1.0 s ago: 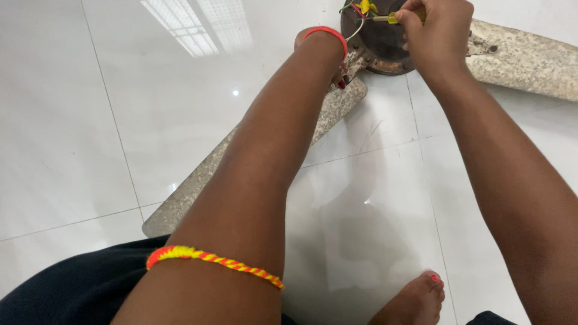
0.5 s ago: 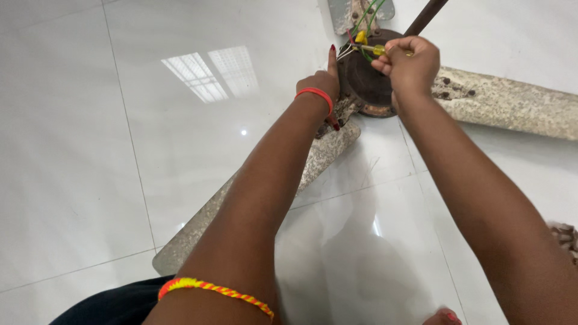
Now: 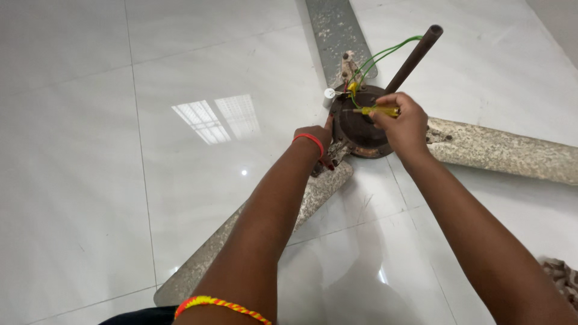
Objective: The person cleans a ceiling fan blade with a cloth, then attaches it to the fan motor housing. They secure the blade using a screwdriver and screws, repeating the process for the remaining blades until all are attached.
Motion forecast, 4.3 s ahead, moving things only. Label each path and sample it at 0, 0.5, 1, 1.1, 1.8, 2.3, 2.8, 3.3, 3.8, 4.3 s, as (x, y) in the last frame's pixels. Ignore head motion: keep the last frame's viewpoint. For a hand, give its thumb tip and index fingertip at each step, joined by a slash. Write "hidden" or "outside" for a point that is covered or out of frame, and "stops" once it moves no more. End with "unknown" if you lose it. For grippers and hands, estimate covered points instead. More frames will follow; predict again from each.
three-blade ceiling fan: (368, 120) (368, 120) (368, 120) (368, 120) (368, 120) (368, 120) (368, 120) (367, 120) (367, 133) (365, 130)
yellow-handled screwdriver: (372, 111) (358, 131) (351, 135) (347, 137) hidden hidden (356, 139) (356, 143) (355, 147) (399, 144)
left hand: (330, 172)/(327, 112) (332, 188)/(326, 138) (338, 185)/(325, 139) (335, 188)/(326, 139) (335, 187)/(324, 147) (333, 185)/(326, 149) (328, 181)/(321, 145) (319, 160)/(318, 140) (309, 138)/(312, 115) (322, 153)/(322, 144)
right hand: (373, 115)/(380, 106) (364, 133)/(361, 122) (358, 133)/(353, 127) (353, 135)/(348, 134) (351, 134)/(345, 133) (349, 134)/(352, 136) (364, 142)/(365, 138) (345, 125)/(346, 126) (365, 158)/(361, 145) (385, 166)/(407, 154)

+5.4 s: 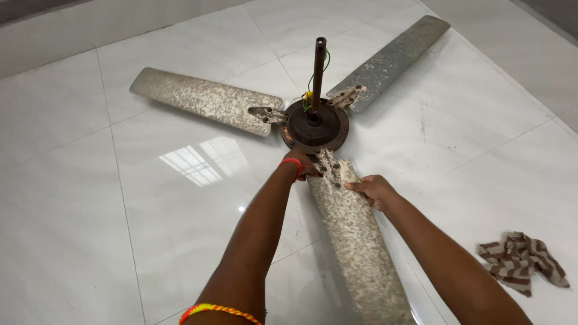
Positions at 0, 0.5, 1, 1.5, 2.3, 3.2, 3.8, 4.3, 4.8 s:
three-blade ceiling fan: (314, 125) (310, 114) (307, 110) stops
yellow-handled screwdriver: hidden hidden (317, 146) (358, 125) (343, 118) (357, 148) (349, 146) stops
left hand: (320, 175)/(313, 164) (289, 142)/(263, 129) (303, 130)/(280, 114) (306, 148)/(312, 125) (307, 150)/(318, 128) (322, 127)/(312, 143) (313, 127)/(321, 157) (314, 127)/(317, 154) (319, 128)/(321, 157)
right hand: (345, 185)/(355, 188) (284, 166)/(286, 181) (318, 151)/(319, 155) (364, 129)/(360, 123) (355, 116)/(347, 113) (367, 120)/(362, 139) (360, 128)/(357, 167) stops

